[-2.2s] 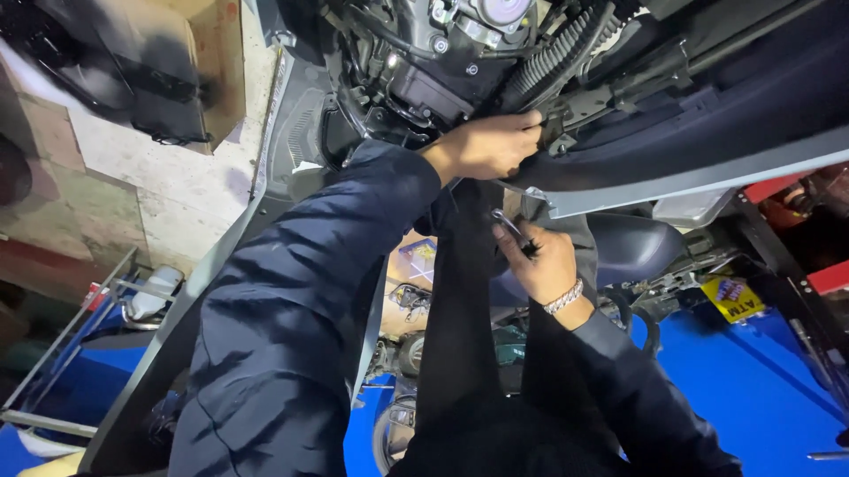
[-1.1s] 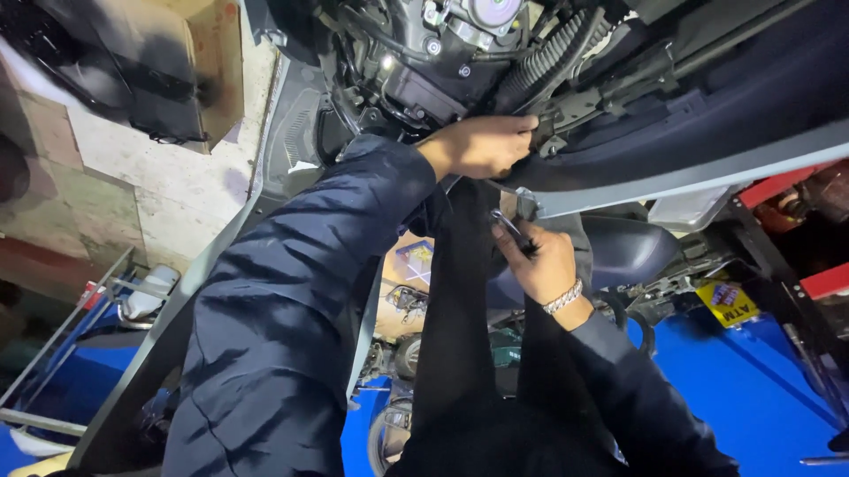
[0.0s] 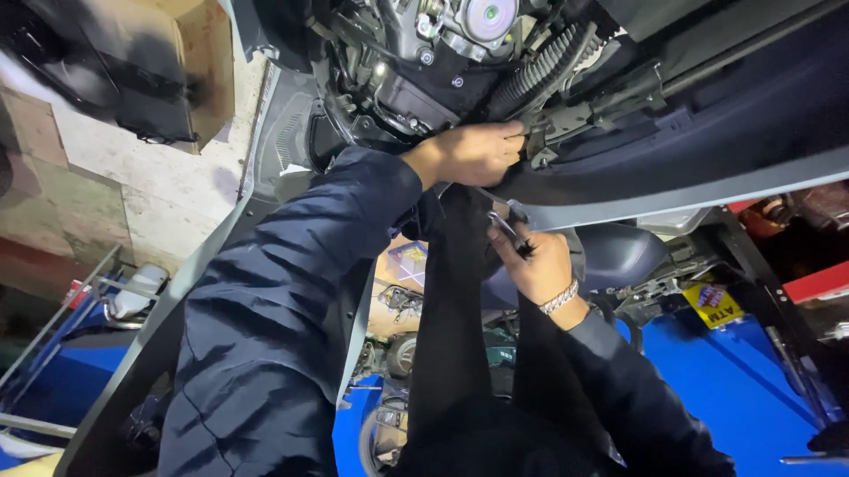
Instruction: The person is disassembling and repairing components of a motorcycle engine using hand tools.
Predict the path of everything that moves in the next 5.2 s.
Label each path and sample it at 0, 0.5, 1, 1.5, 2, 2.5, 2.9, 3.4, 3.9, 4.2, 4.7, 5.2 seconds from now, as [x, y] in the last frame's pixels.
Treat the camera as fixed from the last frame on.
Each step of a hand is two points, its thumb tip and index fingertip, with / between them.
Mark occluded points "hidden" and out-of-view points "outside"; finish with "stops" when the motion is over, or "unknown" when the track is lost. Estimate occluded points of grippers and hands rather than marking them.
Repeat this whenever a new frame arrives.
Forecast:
chrome socket wrench: [507, 229] [513, 230] [524, 225] [514, 231] [489, 255] [485, 253] [481, 254] [511, 289] [491, 115] [489, 122] [508, 68] [509, 64]
ribbed air duct with box-shaped end: [537, 69] [537, 69] [537, 69] [537, 69] [537, 69] [519, 84] [526, 82] [517, 90] [496, 118] [478, 116] [513, 89] [513, 88]
thin black rubber hose: [556, 80] [556, 80] [556, 80] [556, 80] [556, 80] [536, 87] [495, 69] [474, 78] [458, 96] [432, 105] [449, 96] [449, 96]
left hand: [517, 157]/[512, 139] [521, 160]/[515, 146] [524, 166]/[519, 156] [520, 164]/[518, 160] [484, 166]/[477, 115] [467, 140]/[468, 131] [464, 144]/[447, 109] [461, 134]/[447, 91] [464, 118]/[437, 98] [437, 146]/[430, 142] [492, 137]/[502, 137] [510, 114]/[510, 128]
right hand: [490, 233]/[519, 255] [498, 232]/[528, 262] [511, 231]/[536, 261] [503, 236]/[528, 262] [477, 253]/[505, 276] [471, 251]/[497, 273] [468, 250]/[491, 274] [498, 263]/[495, 244] [493, 143]/[514, 95] [478, 145]/[503, 86] [522, 129]/[501, 56] [522, 127]/[507, 60]

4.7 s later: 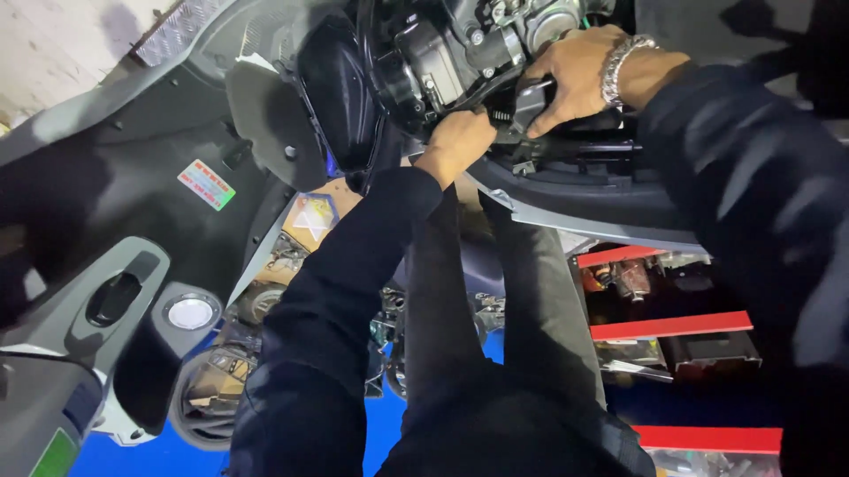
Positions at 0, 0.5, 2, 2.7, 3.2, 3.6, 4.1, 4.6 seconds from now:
chrome socket wrench: [535, 85] [538, 82] [684, 5] hidden hidden hidden [528, 110] [530, 114]
ribbed air duct with box-shaped end: [531, 103] [532, 103] [634, 76] hidden hidden hidden [508, 114] [512, 106]
left hand: [472, 132]/[478, 136] [496, 120]/[488, 131] [473, 150]/[484, 107] [513, 103]/[508, 103] [528, 105]/[525, 88] [517, 116]/[523, 100] [479, 125]/[488, 99] [489, 137]/[489, 97]
right hand: [527, 138]/[528, 72] [528, 137]/[533, 77] [689, 102]/[629, 51] unknown

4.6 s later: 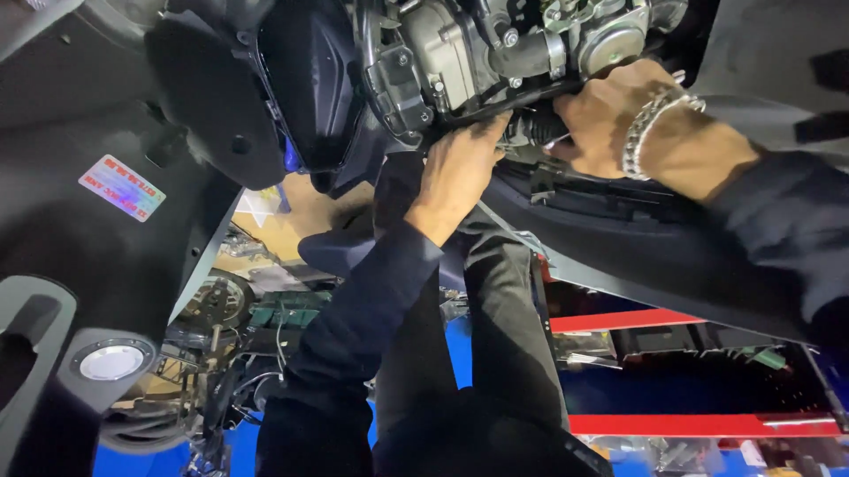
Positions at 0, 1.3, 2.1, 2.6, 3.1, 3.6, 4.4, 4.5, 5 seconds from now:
chrome socket wrench: [560, 142] [523, 173] [544, 164] [653, 105] hidden hidden [600, 86] stops
ribbed air duct with box-shaped end: [537, 129] [634, 116] [517, 145] [649, 148] [641, 88] [576, 101] [565, 112] stops
thin black rubber hose: [524, 98] [524, 98] [524, 98] [524, 98] [543, 129] [509, 154] stops
left hand: [500, 156]/[507, 111] [477, 146]/[478, 154] [456, 184]/[455, 162] [475, 179]/[494, 140] [506, 128]/[505, 103] [500, 157]/[505, 143] [500, 155]/[516, 120] [500, 157]/[513, 115] [497, 158]/[530, 121]
right hand: [554, 144]/[594, 125] [535, 145]/[545, 147] [530, 176]/[569, 140] [673, 169]/[619, 131] [761, 162]/[694, 122] [589, 138]/[582, 116] [588, 148]/[567, 121] [587, 149]/[569, 123] [586, 152]/[565, 109]

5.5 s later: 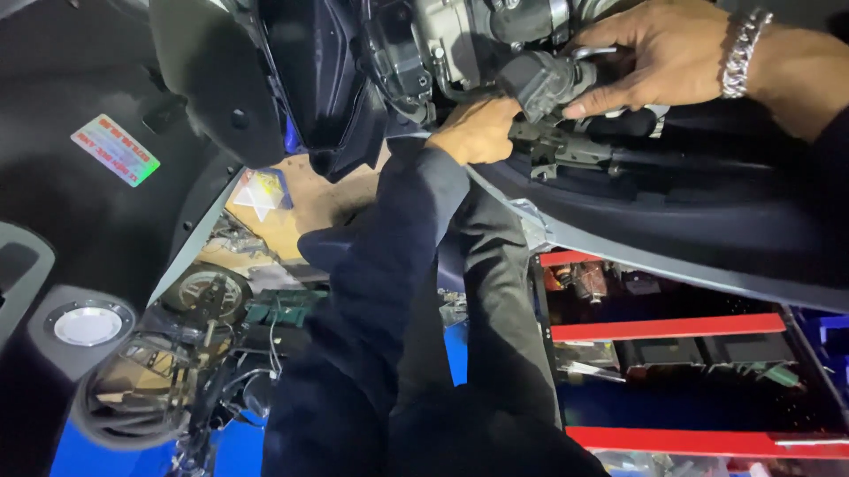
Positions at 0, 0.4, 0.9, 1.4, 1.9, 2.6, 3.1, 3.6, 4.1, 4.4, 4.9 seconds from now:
chrome socket wrench: [593, 52] [576, 82] [542, 112] [523, 107] [509, 101] [544, 87] [529, 87] [524, 86] [542, 93] [545, 87] [538, 57]
ribbed air duct with box-shaped end: [544, 83] [530, 112] [503, 110] [504, 115] [628, 84] [516, 108] [654, 92] [654, 84] [524, 106] [529, 110] [533, 96]
left hand: [493, 135]/[526, 117] [503, 149]/[494, 130] [480, 146]/[487, 83] [474, 145]/[481, 99] [470, 127]/[465, 115] [493, 112]/[492, 131] [504, 112]/[493, 110] [492, 117]/[503, 104] [497, 145]/[485, 100] [480, 149]/[456, 99] [456, 72]/[451, 48]
right hand: [573, 112]/[568, 66] [559, 123]/[555, 75] [539, 123]/[539, 74] [514, 110]/[562, 101] [502, 105]/[544, 88] [507, 101]/[592, 119] [502, 92]/[574, 108] [516, 90]/[561, 86] [524, 106]/[566, 83] [531, 114]/[537, 100] [524, 114]/[521, 56]

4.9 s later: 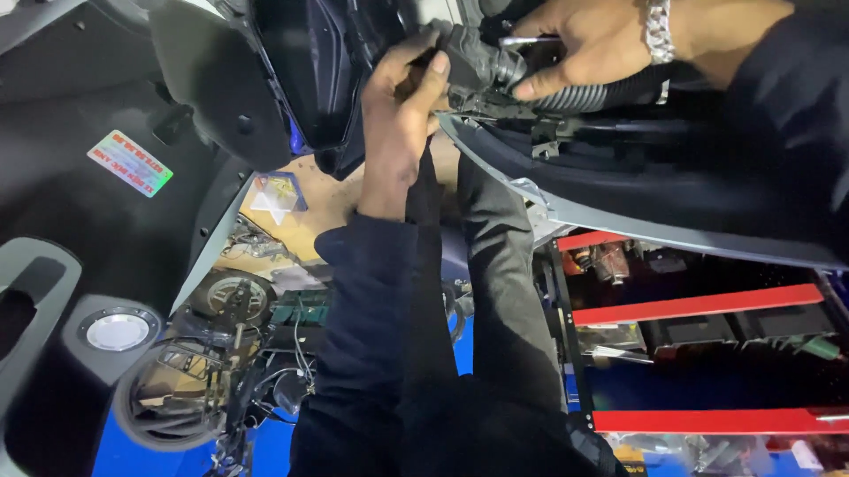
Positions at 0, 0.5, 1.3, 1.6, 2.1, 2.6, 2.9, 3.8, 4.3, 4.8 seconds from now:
chrome socket wrench: [528, 40] [527, 46] [513, 93] [512, 99] [524, 50] [508, 62] [515, 49] [464, 6] [302, 116] [272, 81]
ribbed air duct with box-shaped end: [524, 80] [522, 86] [498, 93] [489, 101] [513, 108] [503, 114] [504, 110] [540, 70] stops
left hand: [443, 62]/[437, 39] [452, 55]/[447, 38] [464, 61]/[457, 63] [464, 56]/[463, 79] [482, 129]/[462, 102] [485, 130]/[463, 105] [486, 128]/[465, 97] [406, 154]/[408, 131] [324, 150]/[321, 152] [278, 108]/[267, 99]
right hand: [518, 99]/[511, 41] [510, 107]/[522, 39] [510, 111]/[543, 109] [507, 128]/[538, 107] [497, 80]/[504, 93] [490, 83]/[514, 90] [491, 80]/[514, 89] [445, 49]/[459, 84] [356, 172]/[375, 169] [391, 182]/[409, 180]

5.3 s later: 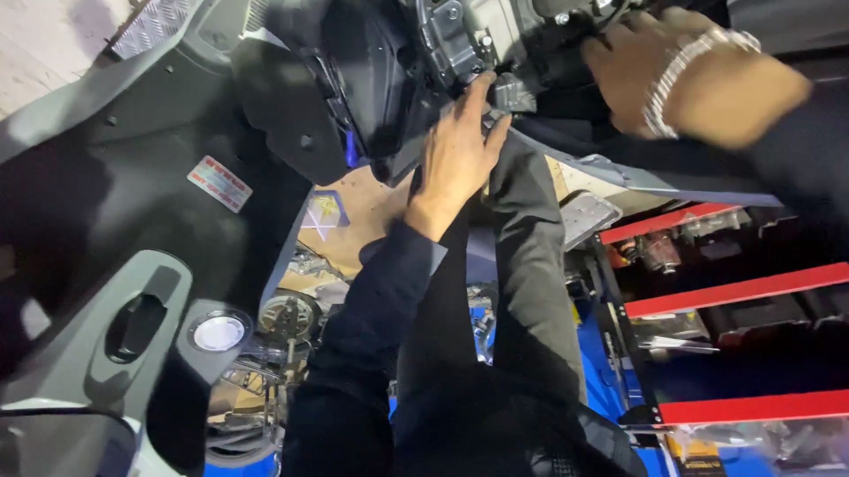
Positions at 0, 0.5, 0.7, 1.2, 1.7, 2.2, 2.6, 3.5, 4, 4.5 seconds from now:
ribbed air duct with box-shaped end: [557, 87] [616, 67] [632, 54] [651, 35] [640, 36] [639, 33] [625, 44] [583, 38] stops
thin black rubber hose: [528, 54] [528, 54] [528, 54] [593, 69] [581, 70] [574, 73] [518, 75] [508, 71] stops
left hand: [504, 116]/[489, 76] [586, 135]/[553, 86] [562, 143]/[558, 116] [552, 117]/[557, 81] [549, 114]/[561, 85] [555, 113]/[561, 81] [556, 90]/[560, 85] [546, 96]/[550, 76] [564, 94]/[568, 100] [561, 86]/[574, 98]
right hand: [612, 105]/[595, 56] [632, 63]/[653, 44] [627, 35]/[667, 3] [634, 3]/outside [643, 31]/[645, 47] [666, 9]/[666, 43] [621, 15]/[652, 34] [588, 94]/[585, 37] [595, 100]/[559, 45] [595, 82]/[566, 51]

